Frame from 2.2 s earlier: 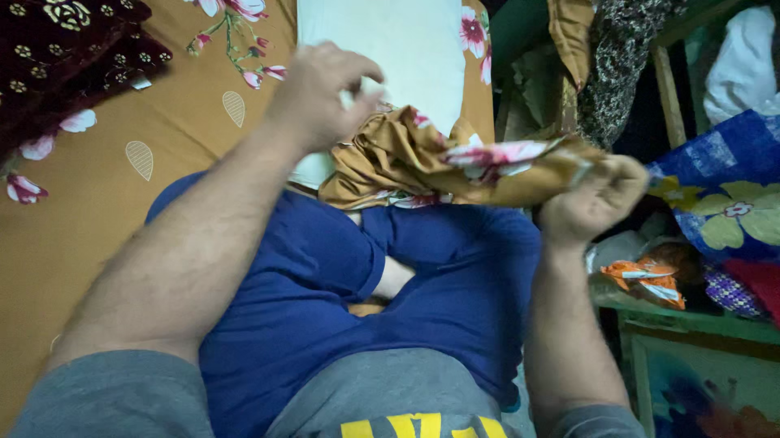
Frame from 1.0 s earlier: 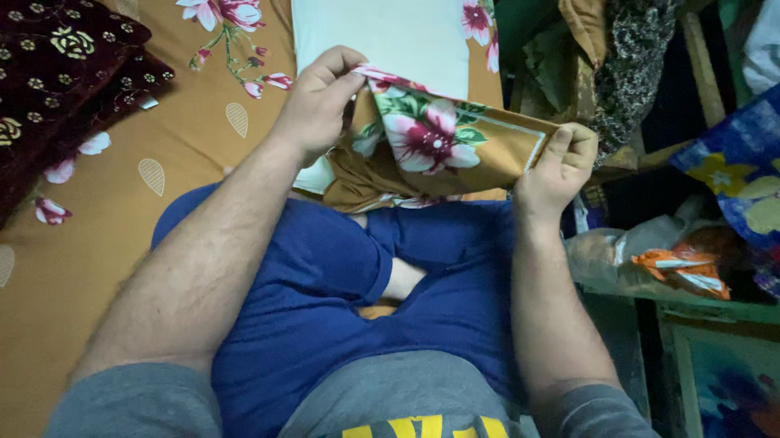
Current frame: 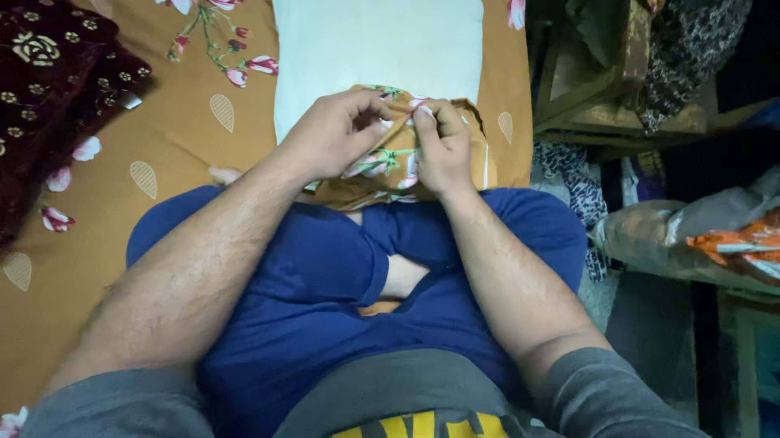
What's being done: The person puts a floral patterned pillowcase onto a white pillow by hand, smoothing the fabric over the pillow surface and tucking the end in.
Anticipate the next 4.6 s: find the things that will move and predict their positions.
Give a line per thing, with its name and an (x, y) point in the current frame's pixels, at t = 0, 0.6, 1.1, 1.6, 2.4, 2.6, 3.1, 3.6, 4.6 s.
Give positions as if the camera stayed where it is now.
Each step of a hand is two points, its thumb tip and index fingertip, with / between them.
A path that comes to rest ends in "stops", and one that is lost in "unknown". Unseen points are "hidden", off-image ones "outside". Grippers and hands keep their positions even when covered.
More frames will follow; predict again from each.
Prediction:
mustard floral pillowcase: (390, 152) (396, 138) (396, 143) (363, 114) (365, 140) (365, 140) (362, 137) (349, 127) (350, 115)
left hand: (381, 128)/(386, 118) (378, 150)/(372, 85) (369, 127)/(356, 119) (279, 27)/(272, 43) (326, 82)/(320, 56) (316, 77)/(327, 53) (312, 70)/(310, 70) (281, 27)/(282, 37) outside/(133, 2)
right hand: (420, 112)/(413, 116) (437, 96)/(423, 94) (477, 91)/(461, 92) (453, 91)/(448, 99) (442, 107)/(434, 115) (442, 105)/(434, 115) (438, 103)/(431, 112) (414, 111)/(420, 112) (488, 93)/(487, 85)

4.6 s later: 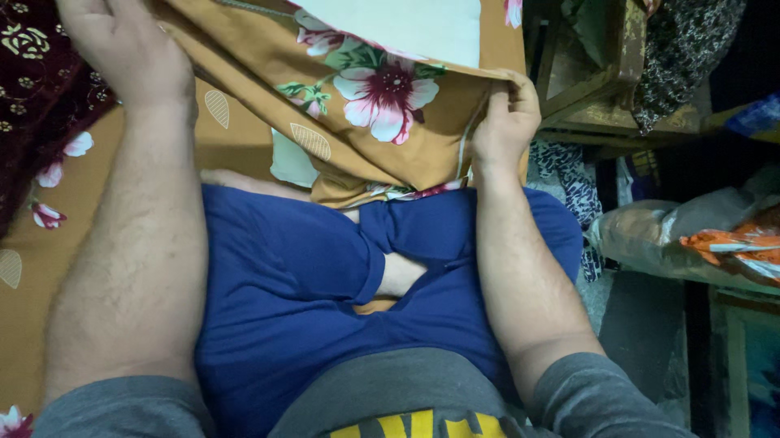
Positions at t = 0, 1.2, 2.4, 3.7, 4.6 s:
mustard floral pillowcase: (353, 103) (383, 137) outside (377, 44) (363, 43)
left hand: outside (286, 69)/(265, 54) outside (314, 172)/(311, 166) (330, 145)/(319, 121)
right hand: (499, 80)/(498, 71) (500, 109)/(494, 112) outside (441, 153)/(454, 154) (407, 125)/(413, 106)

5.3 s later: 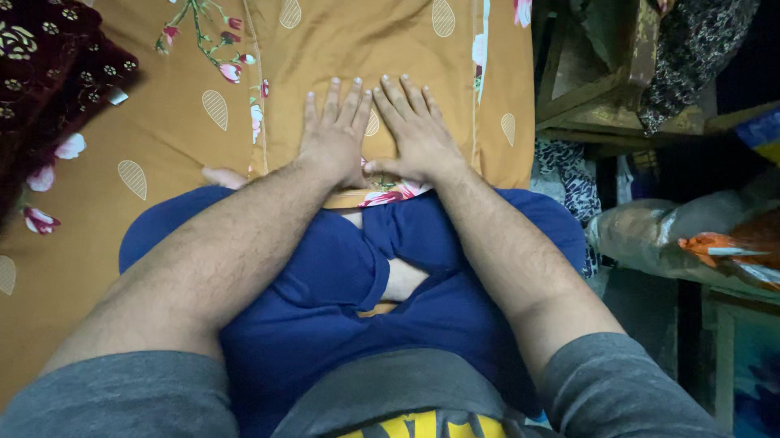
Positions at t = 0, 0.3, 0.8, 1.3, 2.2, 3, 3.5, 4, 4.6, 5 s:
mustard floral pillowcase: (368, 73) (368, 73) (368, 73) (368, 73) (368, 73) (368, 73) (368, 73) (368, 73) (368, 73) (385, 93)
left hand: (368, 191)/(365, 90) (369, 191)/(359, 86) (389, 173)/(344, 79) (379, 123)/(333, 63) (370, 146)/(333, 80) (381, 163)/(363, 91) (387, 141)/(360, 79) (386, 141)/(341, 69) (352, 110)/(286, 75) (317, 101)/(300, 108)
right hand: (367, 177)/(378, 90) (370, 156)/(392, 83) (387, 140)/(415, 80) (407, 116)/(427, 72) (402, 147)/(423, 93) (414, 149)/(430, 108) (406, 135)/(421, 101) (400, 125)/(414, 82) (453, 110)/(498, 92) (480, 124)/(491, 129)

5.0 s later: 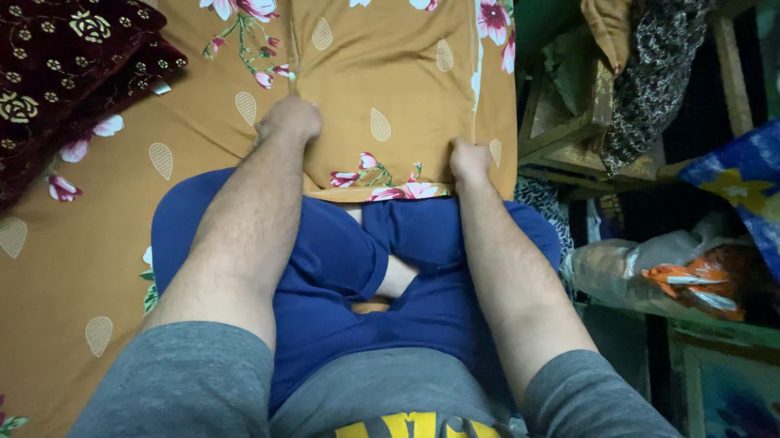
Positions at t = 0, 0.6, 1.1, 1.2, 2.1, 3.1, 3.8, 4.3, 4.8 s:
mustard floral pillowcase: (384, 85) (398, 91) (439, 126) (428, 133) (418, 142) (406, 200) (403, 157) (472, 79) (554, 333)
left hand: (316, 105)/(299, 112) (321, 76)/(314, 83) (402, 212)/(409, 228) (415, 238)/(417, 253) (380, 136)/(365, 128) (389, 143)/(405, 114) (335, 51)/(344, 34) (239, 4)/outside (275, 185)/(283, 175)
right hand: (456, 137)/(464, 144) (475, 122)/(474, 121) (575, 129)/(573, 122) (552, 125)/(554, 124) (421, 143)/(427, 125) (426, 164)/(428, 161) (414, 178)/(434, 137) (645, 130)/(663, 108) (665, 267)/(653, 266)

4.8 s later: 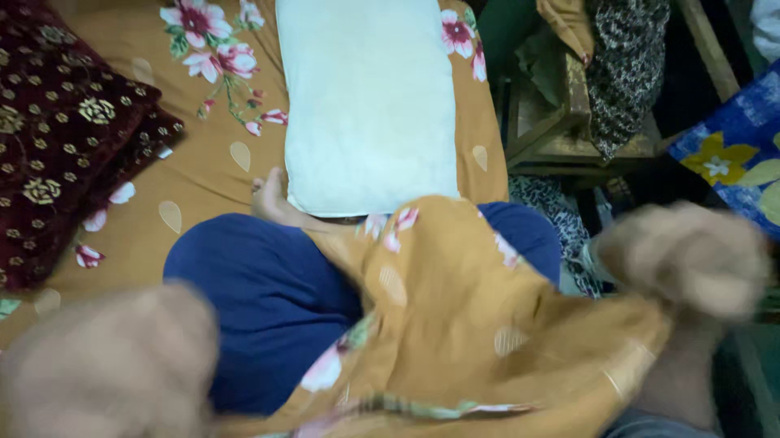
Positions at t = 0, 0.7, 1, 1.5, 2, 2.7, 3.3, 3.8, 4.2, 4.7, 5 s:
mustard floral pillowcase: (451, 328) (346, 94) (351, 125) (321, 100) (316, 122) (294, 127) (316, 132) (211, 178) stops
white pillow: (369, 107) (369, 107) (369, 107) (369, 107) (437, 119) (457, 132) (581, 193) (503, 215) (411, 133) (375, 134) (340, 140)
left hand: (241, 233)/(247, 222) (200, 81)/(205, 74) (274, 157)/(266, 151) (171, 92)/(179, 104) (193, 125)/(189, 134) (176, 126)/(170, 131) (207, 133)/(196, 129) (380, 160)/(381, 109) (352, 152)/(345, 123) (321, 124)/(309, 98) (300, 118)/(274, 101)
right hand: (618, 245)/(609, 245) (488, 100)/(479, 83) (436, 141)/(431, 127) (439, 139)/(442, 106) (420, 147)/(424, 138) (517, 121)/(522, 127) (651, 199)/(676, 183) (632, 170)/(673, 135) (633, 95)/(687, 18) (493, 26)/outside (419, 69)/(460, 44)

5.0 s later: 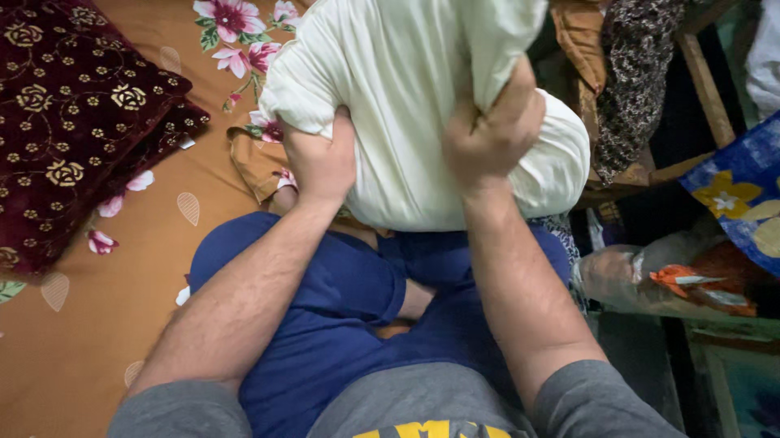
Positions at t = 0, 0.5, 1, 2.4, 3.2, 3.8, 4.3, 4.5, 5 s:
mustard floral pillowcase: (256, 152) (256, 152) (256, 152) (339, 134) (376, 121) (361, 122) (364, 99) (365, 91) (412, 81)
white pillow: (420, 122) (443, 126) (451, 141) (490, 151) (508, 187) (520, 211) (523, 212) (520, 215) (517, 222)
left hand: (342, 108)/(319, 90) (399, 169)/(369, 109) (399, 153)/(370, 117) (314, 138)/(312, 139) (373, 165)/(364, 148) (361, 137)/(346, 133) (357, 114)/(351, 112) (354, 112)/(353, 115) (409, 116)/(406, 115)
right hand: (466, 71)/(512, 50) (440, 84)/(566, 6) (361, 189)/(433, 107) (514, 153)/(534, 120) (616, 233)/(648, 190) (469, 158)/(478, 127) (450, 161)/(450, 129) (445, 162)/(444, 131) (408, 190)/(406, 156)

